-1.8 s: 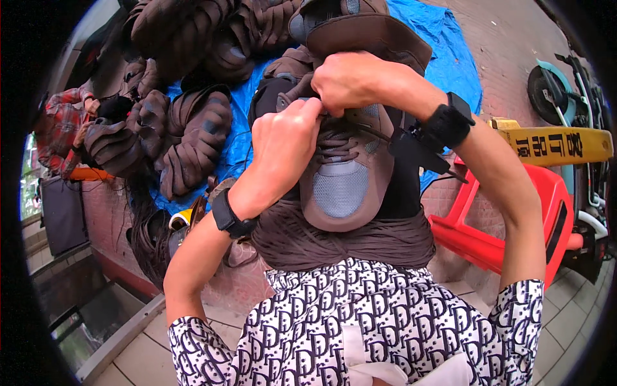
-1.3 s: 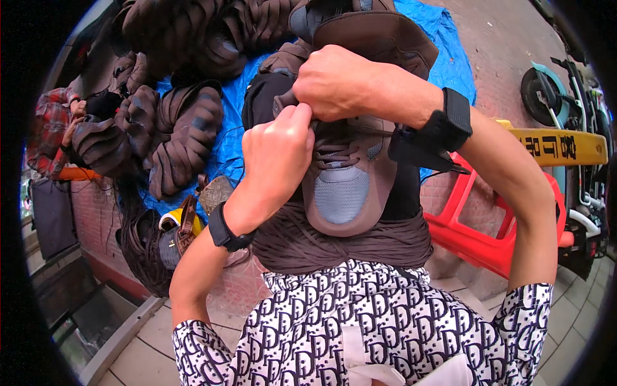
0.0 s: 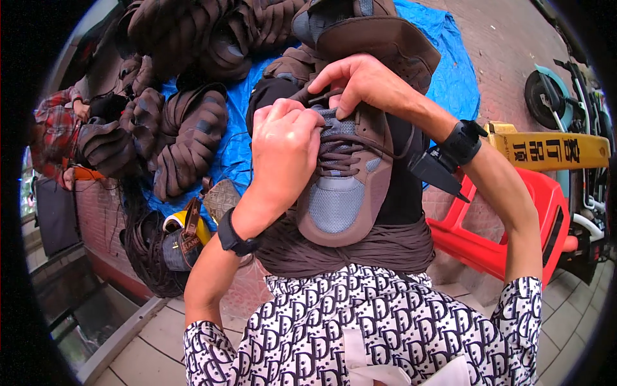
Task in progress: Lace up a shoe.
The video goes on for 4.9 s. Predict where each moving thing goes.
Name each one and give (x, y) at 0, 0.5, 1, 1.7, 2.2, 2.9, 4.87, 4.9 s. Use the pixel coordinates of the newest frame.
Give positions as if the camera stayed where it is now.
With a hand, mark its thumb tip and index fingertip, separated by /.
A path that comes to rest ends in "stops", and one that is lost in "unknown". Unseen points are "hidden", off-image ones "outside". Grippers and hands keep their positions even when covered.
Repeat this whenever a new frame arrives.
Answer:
left hand: (314, 125)/(317, 120) (309, 127)/(312, 123) (313, 128)/(317, 123) (316, 133)/(321, 127) (319, 133)/(321, 129) (324, 131)/(327, 120) (326, 129)/(328, 111) (327, 129)/(329, 112)
right hand: (343, 115)/(313, 94) (338, 110)/(313, 93) (336, 112)/(314, 95) (338, 119)/(318, 101) (339, 115)/(318, 100) (336, 115)/(318, 100) (357, 122)/(356, 116) (357, 124)/(357, 118)

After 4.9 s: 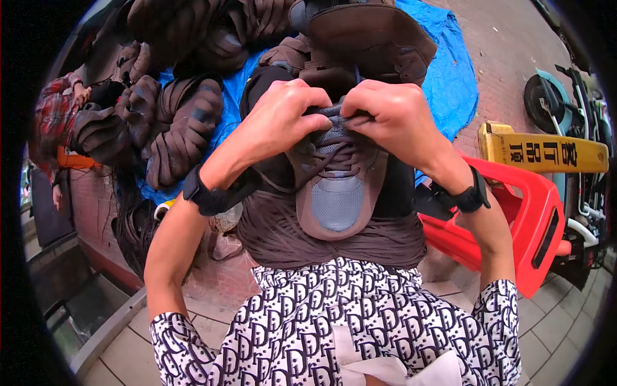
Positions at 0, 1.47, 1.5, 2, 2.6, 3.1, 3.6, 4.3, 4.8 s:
brown and grey shoe upper: (337, 164) (344, 169) (344, 169) (347, 167) (351, 162) (347, 162) (345, 159) stops
brown shoelace: (334, 154) (340, 162) (340, 161) (343, 160) (351, 148) (343, 153) (341, 152) stops
left hand: (321, 122)/(323, 105) (321, 129)/(319, 113) (321, 128)/(319, 113) (321, 124)/(323, 105) (333, 129)/(345, 106) (339, 104)/(335, 98) (340, 105)/(340, 106) (339, 122)/(345, 118) (341, 112)/(344, 113)
right hand: (352, 118)/(352, 112) (351, 125)/(343, 114) (350, 126)/(343, 116) (353, 119)/(349, 116) (402, 98)/(397, 91) (344, 110)/(340, 85) (377, 110)/(366, 95) (366, 115)/(366, 100) (362, 121)/(368, 116)

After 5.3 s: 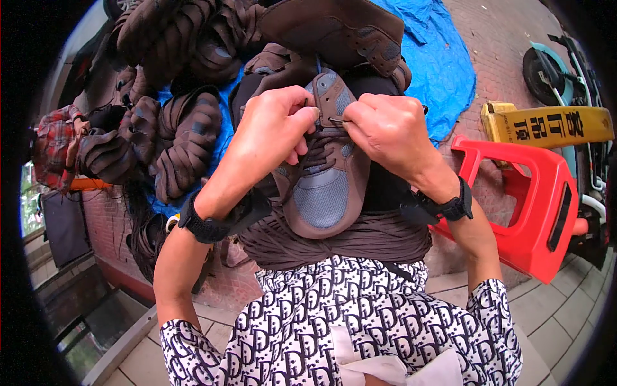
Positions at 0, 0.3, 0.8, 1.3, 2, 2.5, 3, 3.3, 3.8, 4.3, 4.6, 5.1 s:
brown shoelace: (319, 150) (321, 151) (318, 154) (313, 152) (307, 161) (322, 162) (324, 163) (324, 163) (324, 166) stops
left hand: (311, 112)/(314, 118) (315, 118)/(321, 123) (319, 121)/(312, 130) (300, 114)/(308, 120) (294, 110)/(287, 94) (305, 109)/(305, 102) (303, 112)/(309, 104) (305, 113)/(312, 104) (303, 113)/(312, 105) (304, 139)/(311, 98) (305, 138)/(314, 100) (302, 139)/(309, 95)
right hand: (350, 122)/(359, 122) (341, 127)/(351, 124) (337, 126)/(333, 95) (323, 132)/(332, 121) (309, 146)/(310, 132) (338, 129)/(337, 119) (347, 134)/(354, 135) (344, 132)/(352, 134) (327, 139)/(335, 134) (326, 142)/(333, 135) stops

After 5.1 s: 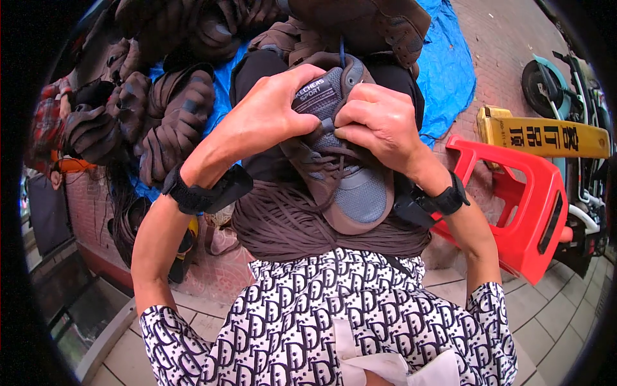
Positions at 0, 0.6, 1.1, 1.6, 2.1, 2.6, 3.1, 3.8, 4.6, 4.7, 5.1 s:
brown and grey shoe upper: (342, 154) (343, 155) (341, 154) (339, 155) (346, 152) (349, 148) (350, 153) (311, 124) (323, 139) (320, 144) (327, 144)
brown shoelace: (336, 157) (337, 158) (332, 157) (330, 157) (338, 152) (344, 143) (348, 146) (316, 95) (323, 114) (320, 117) (326, 134)
left hand: (314, 123)/(324, 79) (314, 125)/(326, 75) (306, 116)/(309, 76) (301, 125)/(309, 114) (309, 126)/(313, 116) (276, 113)/(280, 104) (332, 110)/(340, 109) (96, 145)/(98, 137) (85, 115)/(92, 99) (96, 111)/(104, 93) (287, 122)/(308, 105)
right hand: (340, 132)/(348, 125) (343, 130)/(353, 123) (338, 128)/(344, 121) (333, 124)/(340, 120) (353, 109)/(348, 98) (364, 108)/(364, 99) (352, 111)/(353, 101) (506, 109)/(503, 110) (562, 106)/(560, 96) (519, 85)/(513, 72) (351, 113)/(338, 106)

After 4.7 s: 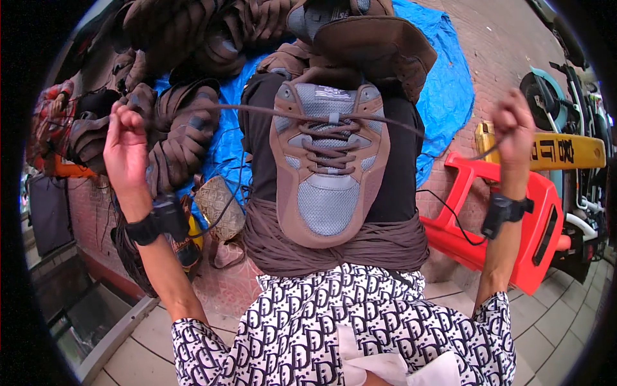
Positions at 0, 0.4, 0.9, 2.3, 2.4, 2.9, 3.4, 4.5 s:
brown and grey shoe upper: (330, 162) (335, 163) (344, 160) (331, 155) (316, 150) (317, 148) (322, 155) (339, 162)
brown shoelace: (330, 138) (334, 153) (345, 144) (326, 131) (315, 125) (318, 135) (323, 145) (329, 150)
left hand: (114, 115)/(122, 98) (299, 142)/(318, 127) (288, 148)/(286, 125) (112, 125)/(116, 114) (110, 116)/(113, 105) (279, 100)/(281, 93) (281, 108)/(283, 102) (293, 130)/(281, 142)
right hand: (512, 103)/(507, 91) (357, 135)/(346, 128) (404, 126)/(397, 115) (504, 101)/(498, 93) (499, 98)/(493, 91) (310, 105)/(314, 97) (319, 125)/(319, 112) (358, 114)/(359, 106)

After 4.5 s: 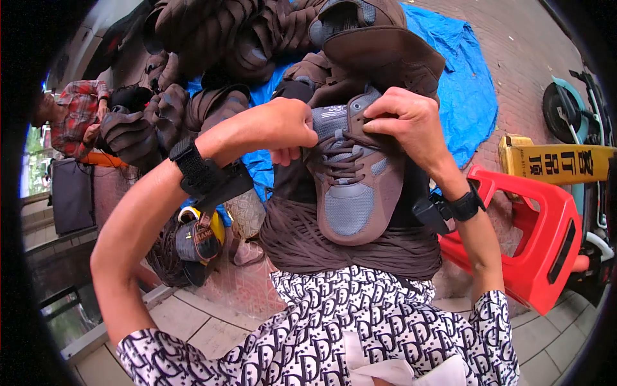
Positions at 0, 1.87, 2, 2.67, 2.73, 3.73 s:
brown and grey shoe upper: (353, 170) (356, 171) (353, 171) (343, 174) (342, 173) (356, 151)
brown shoelace: (343, 157) (351, 160) (348, 161) (340, 162) (340, 161) (355, 106)
left hand: (310, 138)/(300, 148) (358, 118)/(363, 122) (356, 118)/(355, 119) (319, 90)/(329, 85) (329, 101)/(337, 97) (368, 200)/(379, 182)
right hand: (371, 124)/(372, 116) (381, 121)/(379, 110) (378, 118)/(373, 99) (328, 114)/(324, 109) (328, 120)/(328, 116) unknown

